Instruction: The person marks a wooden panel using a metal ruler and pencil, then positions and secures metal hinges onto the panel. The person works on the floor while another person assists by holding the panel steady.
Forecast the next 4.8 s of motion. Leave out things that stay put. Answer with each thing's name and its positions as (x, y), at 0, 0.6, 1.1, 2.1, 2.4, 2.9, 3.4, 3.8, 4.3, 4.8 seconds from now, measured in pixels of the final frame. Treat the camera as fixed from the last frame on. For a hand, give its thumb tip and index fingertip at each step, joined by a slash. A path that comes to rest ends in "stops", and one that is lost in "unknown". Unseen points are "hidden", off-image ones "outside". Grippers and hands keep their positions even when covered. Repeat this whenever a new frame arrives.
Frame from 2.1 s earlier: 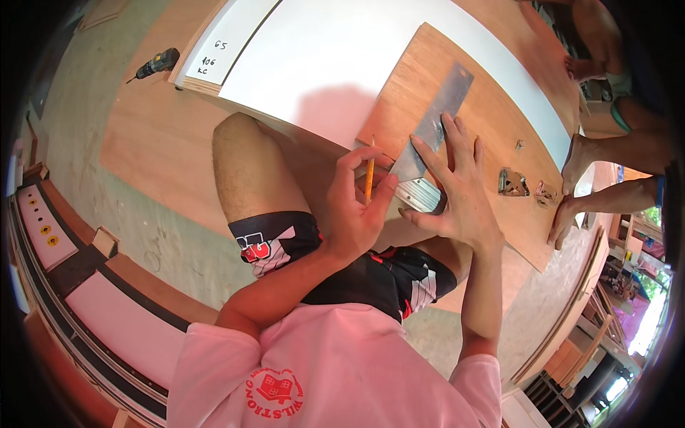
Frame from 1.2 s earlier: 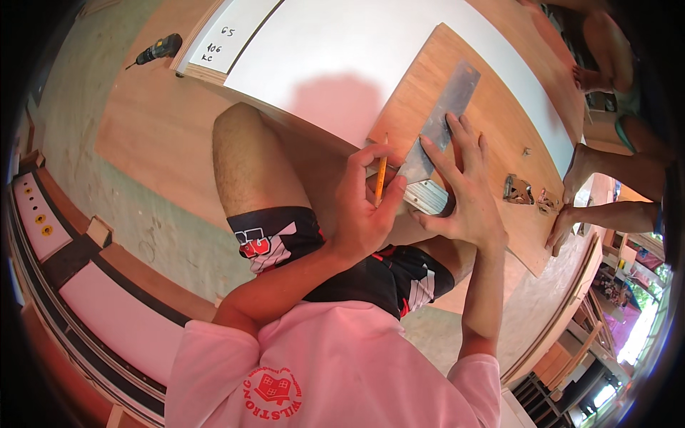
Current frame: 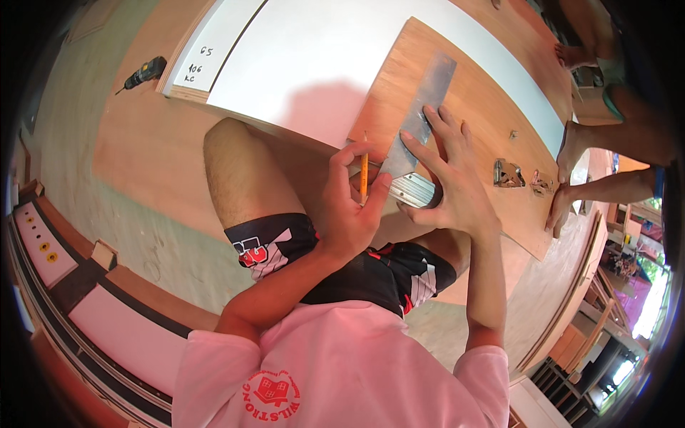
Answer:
yellow pencil: (364, 173) (307, 137) (395, 52) (393, 65) (379, 90) (363, 120) (361, 123) (358, 130) (361, 129) (337, 134)
metal try square ruler: (418, 126) (410, 125) (409, 121) (406, 121) (407, 121) stops
left hand: (386, 180)/(367, 145) (330, 132)/(330, 107) (406, 63)/(402, 63) (402, 74)/(398, 75) (389, 99)/(386, 101) (378, 126)/(375, 124) (373, 132)/(374, 127) (368, 139)/(370, 135) (372, 136)/(373, 130) (356, 140)/(358, 128)
right hand: (410, 207)/(401, 137) (405, 207)/(399, 135) (404, 205)/(400, 133) (397, 200)/(398, 134) (400, 200)/(399, 134) (400, 198)/(401, 134) (401, 200)/(401, 133) stops

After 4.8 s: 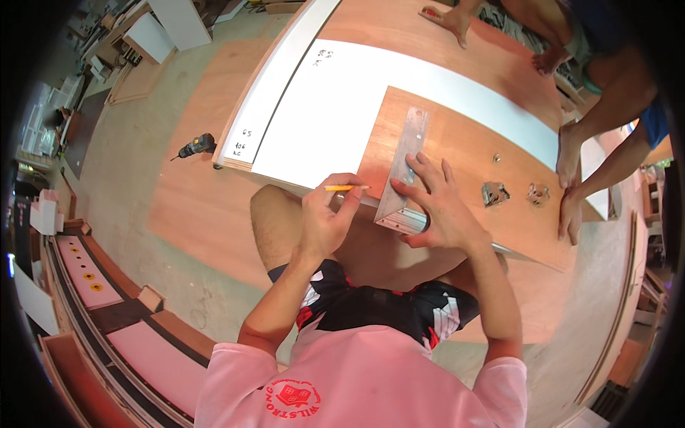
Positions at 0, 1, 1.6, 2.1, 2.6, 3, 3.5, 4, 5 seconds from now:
yellow pencil: (344, 187) (403, 182) (406, 163) (385, 160) (363, 156) (374, 132) (381, 131) (376, 127) (341, 126)
metal try square ruler: (404, 169) (495, 191) (493, 199) (436, 189) (476, 248) (497, 297) (492, 288) (505, 251) (420, 175)
left hand: (357, 190)/(359, 182) (410, 180)/(412, 161) (414, 159)/(419, 143) (401, 165)/(406, 144) (373, 149)/(376, 137) (381, 149)/(380, 138) (388, 148)/(389, 142) (387, 147)/(384, 141) (345, 112)/(362, 110)
right hand: (411, 239)/(394, 185) (503, 243)/(513, 231) (488, 252)/(503, 237) (471, 242)/(469, 221) (505, 268)/(491, 250) (529, 295)/(520, 286) (525, 288)/(512, 271) (540, 274)/(534, 248) (421, 230)/(413, 208)

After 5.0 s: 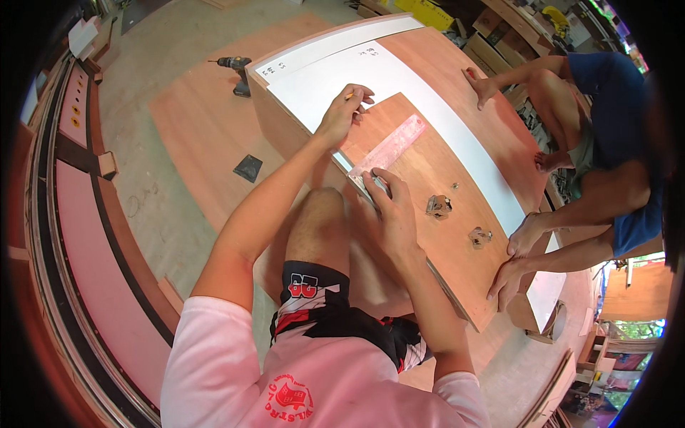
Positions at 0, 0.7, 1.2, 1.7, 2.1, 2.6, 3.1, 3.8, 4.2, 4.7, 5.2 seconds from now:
yellow pencil: (349, 96) (336, 90) (300, 136) (308, 122) (322, 103) (320, 139) (325, 106) (338, 111) stops
metal try square ruler: (385, 153) (412, 142) (347, 128) (340, 109) (367, 92) (355, 143) (354, 141) (363, 143) stops
left hand: (358, 87)/(371, 96) (344, 80)/(358, 85) (317, 128)/(325, 121) (328, 120)/(332, 114) (330, 96)/(340, 87) (330, 140)/(339, 131) (340, 119)/(339, 101) (351, 123)/(347, 108) stops
right hand: (363, 201)/(365, 175) (405, 167)/(414, 143) (314, 168)/(336, 129) (345, 176)/(331, 158) (448, 128)/(443, 122) (376, 177)/(376, 166) (379, 180)/(380, 168) (386, 183)/(388, 173) (386, 184)/(394, 171) (380, 189)/(389, 174) (385, 187)/(389, 177)

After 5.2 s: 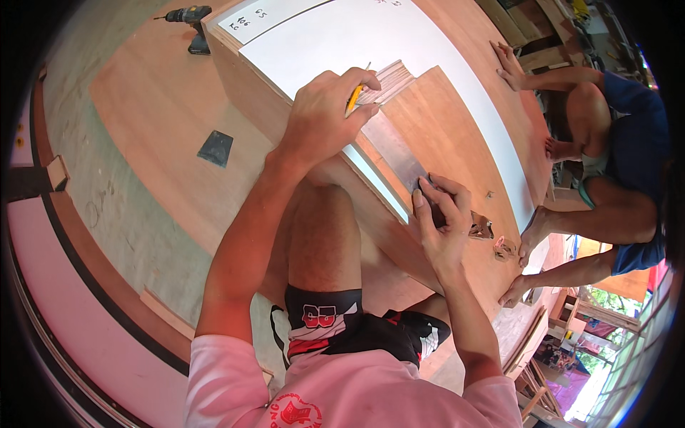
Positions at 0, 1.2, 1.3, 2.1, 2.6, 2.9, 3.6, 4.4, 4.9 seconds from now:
yellow pencil: (355, 94) (529, 232) (537, 279) (474, 298) (470, 294) (471, 289) (476, 277) stops
metal try square ruler: (390, 142) (547, 197) (566, 228) (480, 319) (481, 311) (482, 303) (482, 290) (485, 285) (482, 293)
left hand: (374, 106)/(373, 85) (543, 218)/(569, 205) (551, 260)/(578, 255) (465, 311)/(490, 294) (464, 308)/(485, 291) (466, 301)/(486, 285) (472, 289)/(486, 272) stops
right hand: (417, 197)/(421, 183) (503, 240)/(497, 206) (526, 262)/(515, 219) (507, 320)/(502, 297) (510, 308)/(502, 290) (507, 298)/(500, 286) (504, 283)/(501, 274) (506, 280)/(504, 270) (502, 287)/(498, 279)

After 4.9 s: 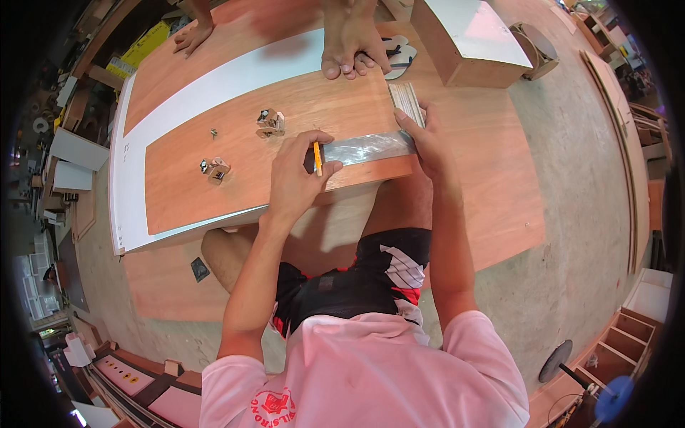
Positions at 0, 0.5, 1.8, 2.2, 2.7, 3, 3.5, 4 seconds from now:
yellow pencil: (317, 156) (313, 148) (321, 155) (323, 152) (317, 154) (332, 152) (355, 161) (357, 166)
left hand: (338, 164)/(323, 139) (334, 156)/(321, 132) (340, 162)/(329, 137) (340, 147)/(331, 131) (335, 141)/(335, 130) (350, 142)/(351, 128) (366, 158)/(361, 155) (370, 166)/(365, 161)
right hand: (398, 109)/(407, 102) (389, 101)/(404, 93) (396, 111)/(407, 100) (397, 111)/(406, 101) (388, 116)/(405, 99) stops

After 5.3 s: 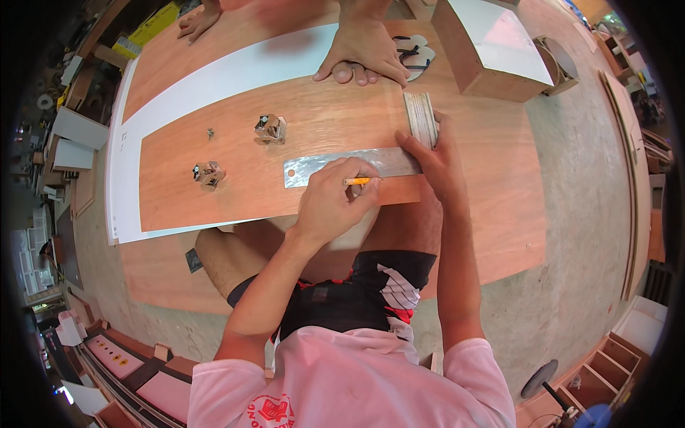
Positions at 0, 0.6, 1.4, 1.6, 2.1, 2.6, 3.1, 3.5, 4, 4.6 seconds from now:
yellow pencil: (360, 181) (362, 182) (360, 182) (362, 182) (366, 188) (338, 163) (316, 153) (253, 193) (295, 243) (315, 227)
metal try square ruler: (383, 162) (383, 162) (383, 162) (383, 162) (383, 163) (384, 159) (379, 152) (411, 172) (357, 187) (360, 168)
left hand: (377, 183)/(371, 178) (377, 182)/(374, 177) (377, 186)/(371, 181) (377, 184)/(371, 179) (380, 189)/(375, 182) (354, 158)/(355, 154) (331, 149)/(333, 140) (265, 182)/(272, 160) (326, 265)/(315, 219) (322, 236)/(331, 207)
right hand: (400, 133)/(423, 113) (400, 133)/(423, 114) (401, 133)/(424, 113) (400, 132)/(423, 113) (400, 133)/(424, 112) (402, 131)/(425, 112) (402, 122)/(424, 108) (472, 160)/(487, 139) (336, 264)/(322, 246) (342, 244)/(325, 231)

